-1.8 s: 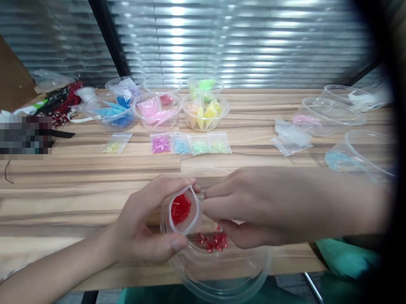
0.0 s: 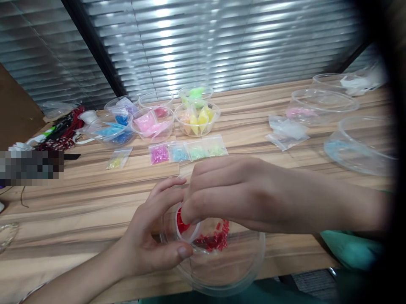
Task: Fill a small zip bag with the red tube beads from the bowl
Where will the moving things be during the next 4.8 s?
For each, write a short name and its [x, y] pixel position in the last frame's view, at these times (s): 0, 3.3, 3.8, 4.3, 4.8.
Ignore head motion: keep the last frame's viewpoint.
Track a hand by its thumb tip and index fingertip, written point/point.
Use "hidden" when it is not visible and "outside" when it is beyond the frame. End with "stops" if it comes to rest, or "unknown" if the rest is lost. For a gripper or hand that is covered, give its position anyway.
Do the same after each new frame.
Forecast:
small clear zip bag of red tube beads: [185, 223] [194, 220] [191, 219] [184, 212] [187, 215]
left hand: [189, 255]/[196, 199] [202, 254]/[209, 198] [201, 254]/[207, 199] [192, 245]/[198, 189] [192, 243]/[197, 192]

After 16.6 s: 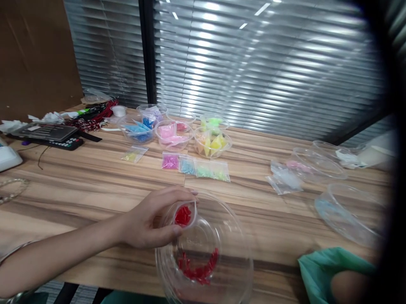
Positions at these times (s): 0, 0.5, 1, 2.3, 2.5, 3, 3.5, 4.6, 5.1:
small clear zip bag of red tube beads: [185, 215] [184, 206] [187, 212] [186, 213] [185, 211] [184, 215] [184, 218] [189, 213] [189, 214]
left hand: [184, 234]/[200, 202] [183, 224]/[198, 196] [185, 230]/[201, 200] [185, 234]/[200, 201] [184, 232]/[200, 201] [182, 237]/[201, 205] [183, 237]/[202, 214] [186, 236]/[202, 202] [187, 233]/[203, 204]

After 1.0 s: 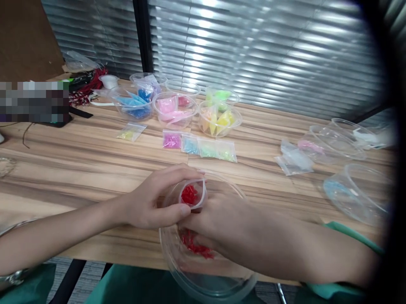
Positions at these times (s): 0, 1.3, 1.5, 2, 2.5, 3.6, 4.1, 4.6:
left hand: [190, 213]/[208, 182] [190, 217]/[207, 182] [189, 215]/[207, 182] [187, 219]/[209, 187] [188, 220]/[209, 195] [191, 217]/[209, 183] [192, 215]/[210, 186] [191, 215]/[208, 187]
right hand: [198, 236]/[188, 237] [207, 232]/[192, 237] [212, 231]/[201, 240] [217, 205]/[203, 208] [216, 200]/[199, 214] [201, 227]/[188, 232] [207, 226]/[196, 235] [202, 226]/[185, 231]

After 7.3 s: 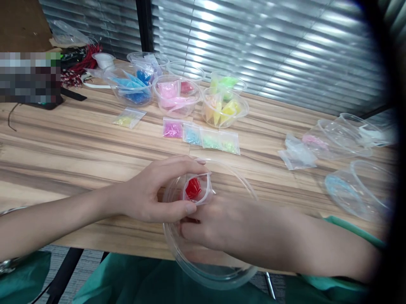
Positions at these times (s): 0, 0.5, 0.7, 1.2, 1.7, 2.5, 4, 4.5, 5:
left hand: [191, 212]/[212, 177] [191, 212]/[212, 176] [192, 213]/[212, 177] [192, 213]/[213, 178] [193, 214]/[213, 178] [190, 212]/[212, 180] [190, 218]/[215, 181] stops
right hand: [204, 224]/[193, 236] [203, 222]/[193, 231] [204, 220]/[195, 231] [215, 221]/[202, 233] [214, 218]/[201, 231] [219, 196]/[208, 207] [224, 237]/[225, 256] [210, 234]/[202, 248] [209, 236]/[200, 245]

